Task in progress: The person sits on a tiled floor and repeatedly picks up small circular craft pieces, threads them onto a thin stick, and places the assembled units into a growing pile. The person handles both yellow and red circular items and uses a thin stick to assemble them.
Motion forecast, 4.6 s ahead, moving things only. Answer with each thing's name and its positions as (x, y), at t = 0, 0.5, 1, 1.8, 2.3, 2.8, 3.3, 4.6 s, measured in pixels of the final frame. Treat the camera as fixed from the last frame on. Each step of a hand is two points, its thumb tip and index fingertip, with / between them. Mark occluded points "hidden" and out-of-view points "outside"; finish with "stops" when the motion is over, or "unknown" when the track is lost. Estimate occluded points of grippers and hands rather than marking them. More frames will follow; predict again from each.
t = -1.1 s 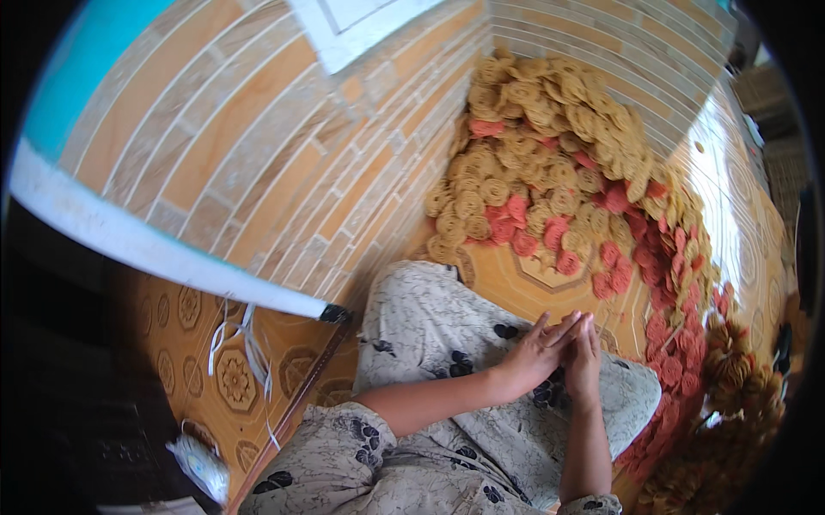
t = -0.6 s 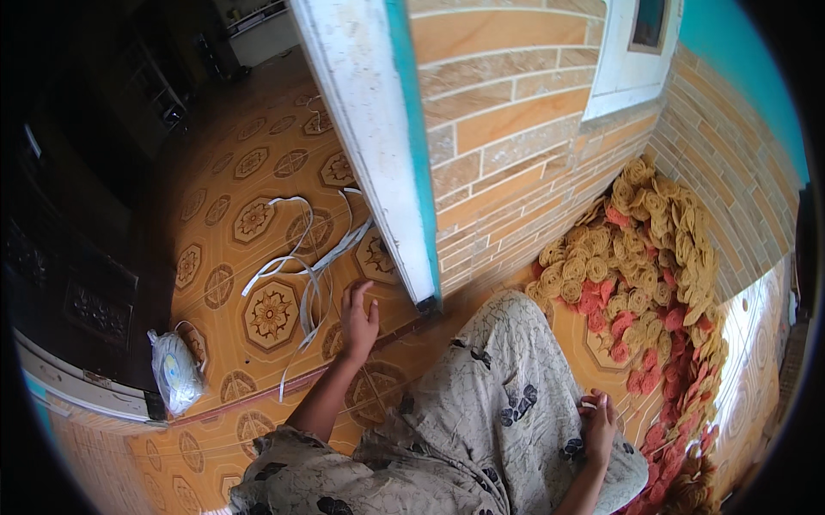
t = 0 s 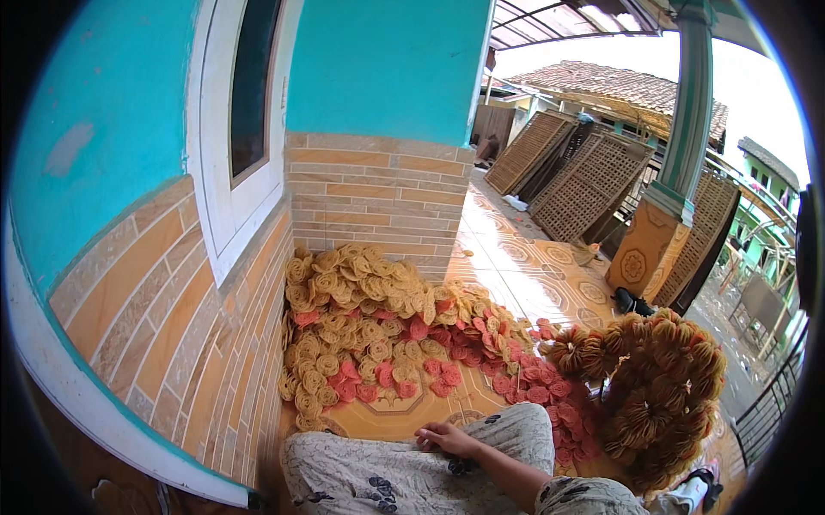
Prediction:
left hand: (193, 449)/(172, 439) (254, 405)/(233, 388) (307, 390)/(287, 370) (291, 403)/(267, 382) (281, 409)/(255, 388) (274, 412)/(246, 389) (202, 499)/(174, 500) (171, 479)/(152, 472)
right hand: (422, 432)/(417, 436) (411, 430)/(408, 436) (408, 434)/(406, 439) (406, 437)/(405, 441) (408, 438)/(406, 440) (406, 437)/(406, 440) (426, 435)/(424, 437) (474, 377)/(475, 376)

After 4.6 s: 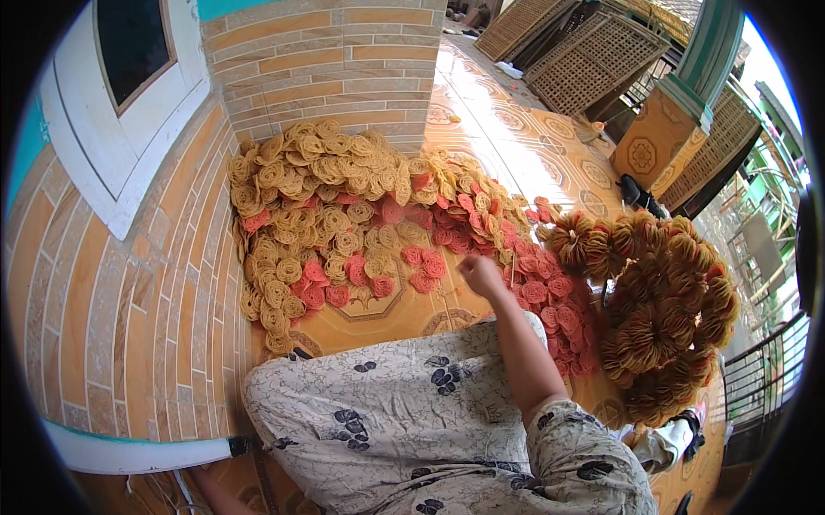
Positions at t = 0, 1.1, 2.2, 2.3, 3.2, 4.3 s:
white plastic string: hidden outside (293, 389) (312, 329) (362, 313) (393, 374)
thin wooden stick: (512, 270) hidden (397, 289) (396, 306) (381, 359) (407, 280)
left hand: (179, 435)/(163, 434) (223, 503)/(221, 504) (292, 391)/(284, 381) (328, 365)/(324, 358) (338, 260)/(351, 258) (366, 278)/(375, 279)
right hand: (460, 268)/(462, 266) (485, 250)/(479, 247) (403, 298)/(398, 295) (400, 317)/(391, 320) (382, 368)/(377, 371) (403, 288)/(397, 291)

